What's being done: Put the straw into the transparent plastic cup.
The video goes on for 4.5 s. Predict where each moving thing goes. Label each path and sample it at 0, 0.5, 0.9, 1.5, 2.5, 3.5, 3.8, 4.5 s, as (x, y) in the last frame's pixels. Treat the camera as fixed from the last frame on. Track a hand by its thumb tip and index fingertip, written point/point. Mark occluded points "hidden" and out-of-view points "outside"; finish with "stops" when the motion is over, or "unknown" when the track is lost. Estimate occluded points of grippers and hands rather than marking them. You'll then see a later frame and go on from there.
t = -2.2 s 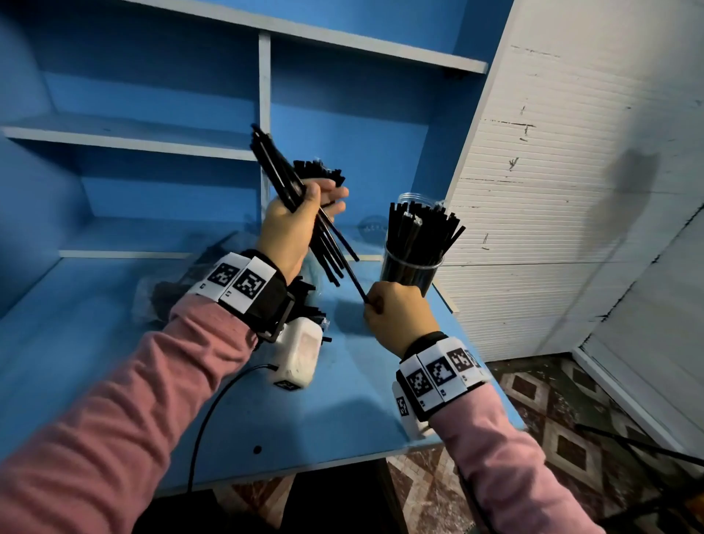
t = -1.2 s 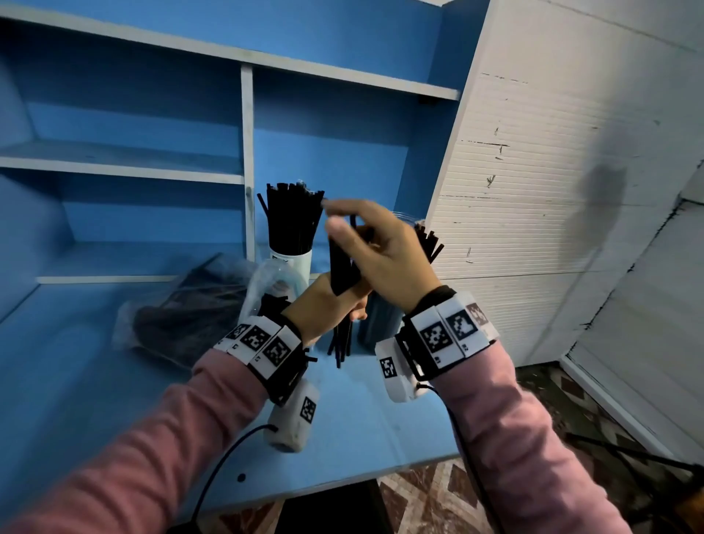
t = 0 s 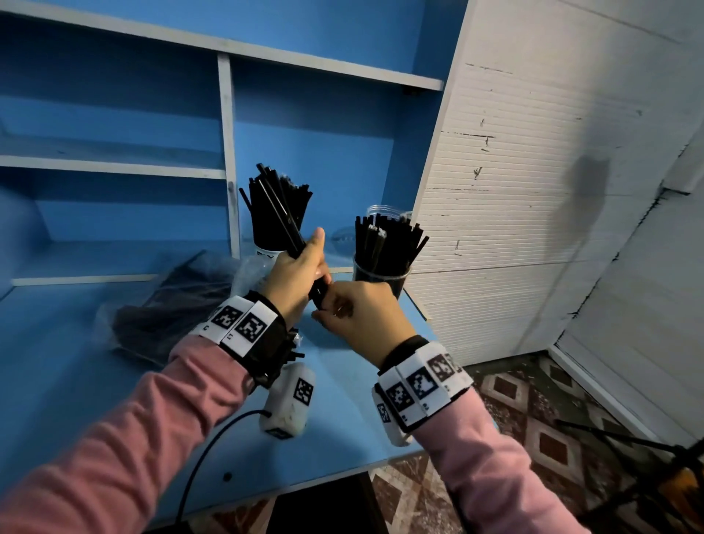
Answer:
bundle of black straws: (293, 237) (270, 219) (218, 172) (311, 237) (350, 309) (425, 168) (418, 186) (387, 231)
left hand: (318, 228)/(312, 267) (296, 207)/(289, 238) (247, 162)/(259, 200) (344, 230)/(357, 247) (382, 318)/(357, 340) (395, 296)/(360, 239) (391, 294)/(370, 244) (390, 294)/(368, 246)
right hand: (316, 313)/(329, 312) (332, 311)/(336, 316) (334, 305)/(344, 313) (334, 193)/(349, 207) (333, 260)/(339, 253) (401, 160)/(415, 179) (398, 184)/(410, 198) (379, 201)/(373, 186)

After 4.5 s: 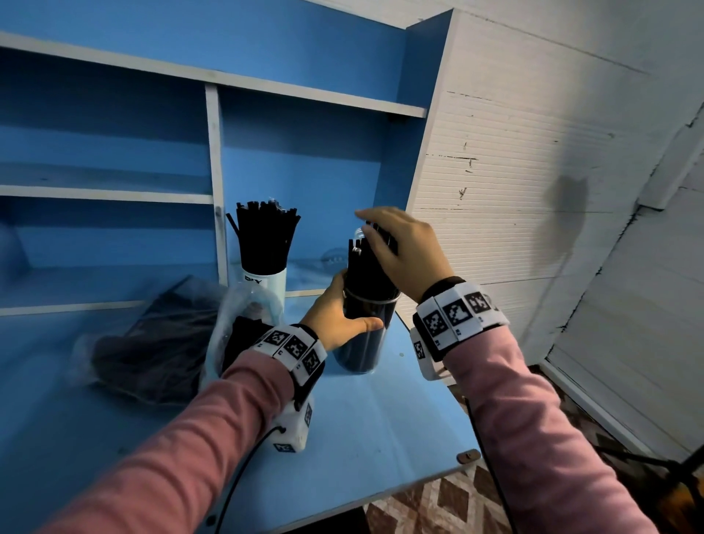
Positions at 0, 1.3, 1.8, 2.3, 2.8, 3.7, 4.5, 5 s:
bundle of black straws: hidden hidden hidden hidden hidden (305, 282) (327, 342) (322, 319)
clear plastic bag of straws: (244, 330) (226, 354) (222, 352) (216, 351) (213, 353) (254, 337) stops
left hand: (379, 317)/(357, 269) (241, 307)/(248, 287) (243, 299)/(246, 280) (229, 297)/(243, 272) (222, 296)/(235, 272) (311, 290)/(306, 296) (349, 330)/(340, 353) (359, 324)/(335, 339)
right hand: (366, 226)/(360, 211) (262, 325)/(257, 317) (252, 339)/(238, 323) (247, 334)/(236, 324) (265, 326)/(236, 322) (336, 273)/(295, 275) (327, 288)/(320, 276) (312, 289)/(338, 246)

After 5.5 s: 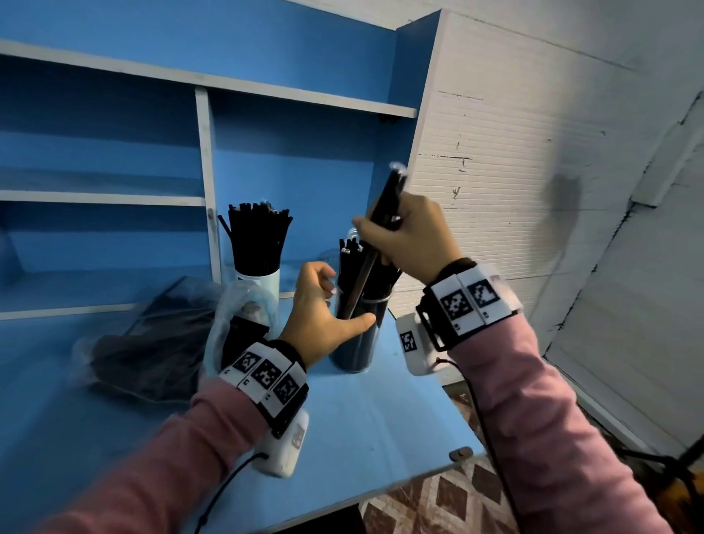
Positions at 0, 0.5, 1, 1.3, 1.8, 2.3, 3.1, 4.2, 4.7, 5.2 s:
bundle of black straws: (375, 237) (402, 209) (386, 244) hidden hidden hidden hidden hidden hidden hidden
bundle of black straws: hidden hidden hidden hidden hidden hidden (241, 347) (270, 311) (294, 272) (323, 334)
clear plastic bag of straws: (242, 330) (242, 330) (242, 330) (242, 330) (242, 330) (242, 330) (199, 351) (206, 356) (240, 334) (240, 334)
left hand: (376, 315)/(335, 278) (376, 314)/(352, 268) (377, 316)/(352, 268) (378, 317)/(354, 273) (378, 316)/(353, 269) (288, 279)/(291, 256) (236, 297)/(235, 277) (233, 305)/(240, 274) (311, 275)/(298, 299) (342, 318)/(341, 336)
right hand: (356, 216)/(375, 229) (388, 189)/(402, 202) (372, 216)/(405, 176) (358, 244)/(352, 234) (362, 253)/(356, 234) (313, 258)/(308, 242) (247, 354)/(228, 339) (288, 308)/(277, 300) (293, 253)/(295, 241) (305, 263)/(299, 259)

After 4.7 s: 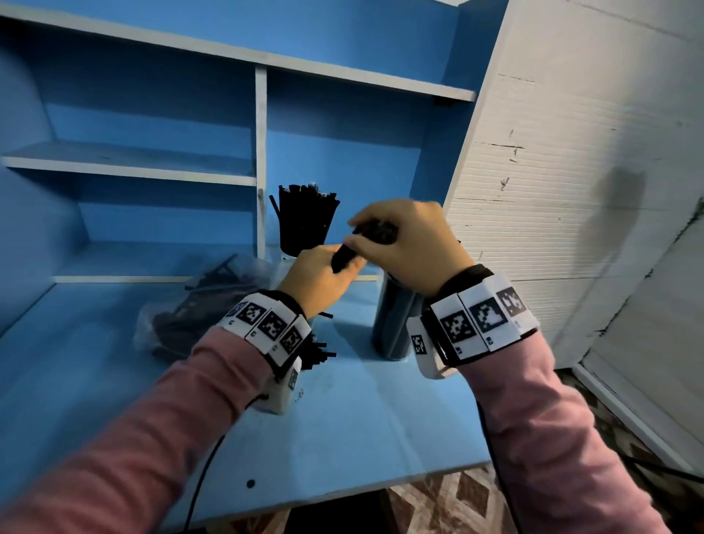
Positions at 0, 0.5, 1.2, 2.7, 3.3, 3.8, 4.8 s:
bundle of black straws: (347, 254) (371, 318) (376, 309) (452, 226) (463, 197) (440, 244) hidden
left hand: (360, 259)/(346, 282) (388, 304)/(388, 322) (405, 313)/(380, 338) (424, 303)/(406, 255) stops
right hand: (349, 235)/(351, 223) (360, 247)/(353, 242) (375, 253)/(398, 218) (439, 191)/(446, 209) (448, 164)/(457, 185) (418, 222)/(423, 228) (412, 244)/(401, 228)

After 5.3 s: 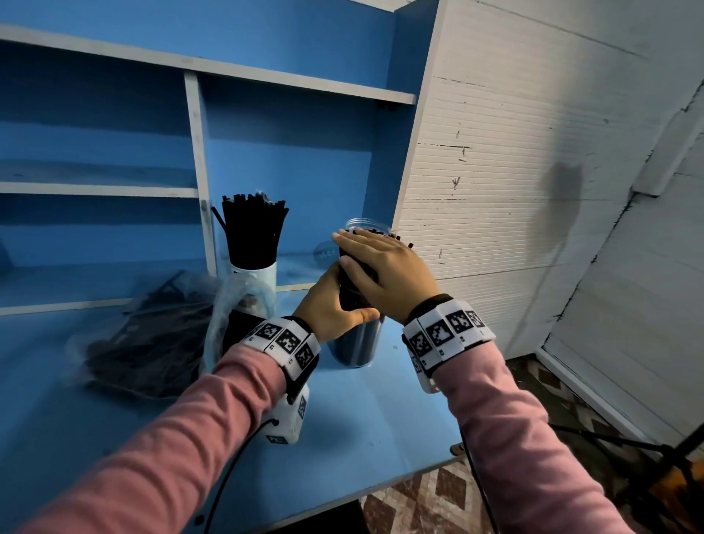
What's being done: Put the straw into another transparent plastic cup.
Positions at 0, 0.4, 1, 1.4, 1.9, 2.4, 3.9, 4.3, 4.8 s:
tall transparent cup of straws: (360, 315) (360, 315) (358, 305) (323, 285) (305, 259) (304, 257) (299, 246) stops
white labelled cup of straws: (253, 269) (253, 269) (253, 269) (253, 270) (252, 265) (253, 263) (238, 268) stops
clear wide plastic jar: (365, 226) (365, 226) (365, 226) (365, 226) (365, 226) (365, 226) (301, 291) (294, 290) (294, 290)
clear plastic bag of straws: (239, 320) (239, 320) (239, 320) (239, 320) (239, 320) (239, 320) (206, 344) (195, 349) (177, 335)
left hand: (378, 308)/(364, 267) (375, 307)/(355, 260) (312, 275)/(280, 245) (272, 270)/(214, 253) (270, 267)/(245, 252) (272, 264)/(245, 252) (213, 308)/(216, 283) (186, 321)/(207, 293) (170, 296)/(188, 265)
right hand: (346, 257)/(335, 236) (368, 256)/(370, 226) (356, 292)/(376, 268) (316, 268)/(341, 254) (297, 241)/(327, 237) (293, 254)/(337, 232) (300, 257)/(338, 225) (217, 322)/(220, 307) (195, 355)/(178, 331)

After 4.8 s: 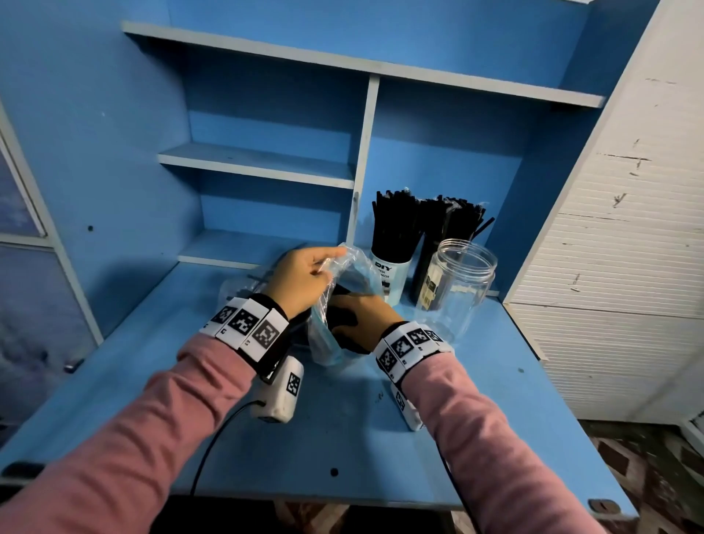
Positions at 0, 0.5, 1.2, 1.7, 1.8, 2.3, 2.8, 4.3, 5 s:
bundle of black straws: (340, 315) (341, 309) (377, 288) (424, 263) (435, 255) (436, 313) (436, 326) (535, 213) (474, 291)
clear plastic bag of straws: (336, 308) (334, 307) (337, 319) (356, 303) stops
left hand: (328, 272)/(345, 248) (325, 273)/(341, 245) (328, 286)/(348, 262) (426, 279)/(423, 273) (445, 266)/(433, 273) (456, 326)/(453, 343) (460, 346)/(454, 362) (486, 296)/(457, 243) (498, 304)/(480, 251)
right hand: (335, 328)/(323, 304) (339, 304)/(327, 292) (406, 279)/(394, 274) (447, 246)/(435, 241) (445, 233)/(444, 225) (439, 263)/(433, 248) (438, 279)/(436, 257) (533, 187)/(545, 207) (463, 267)/(482, 263)

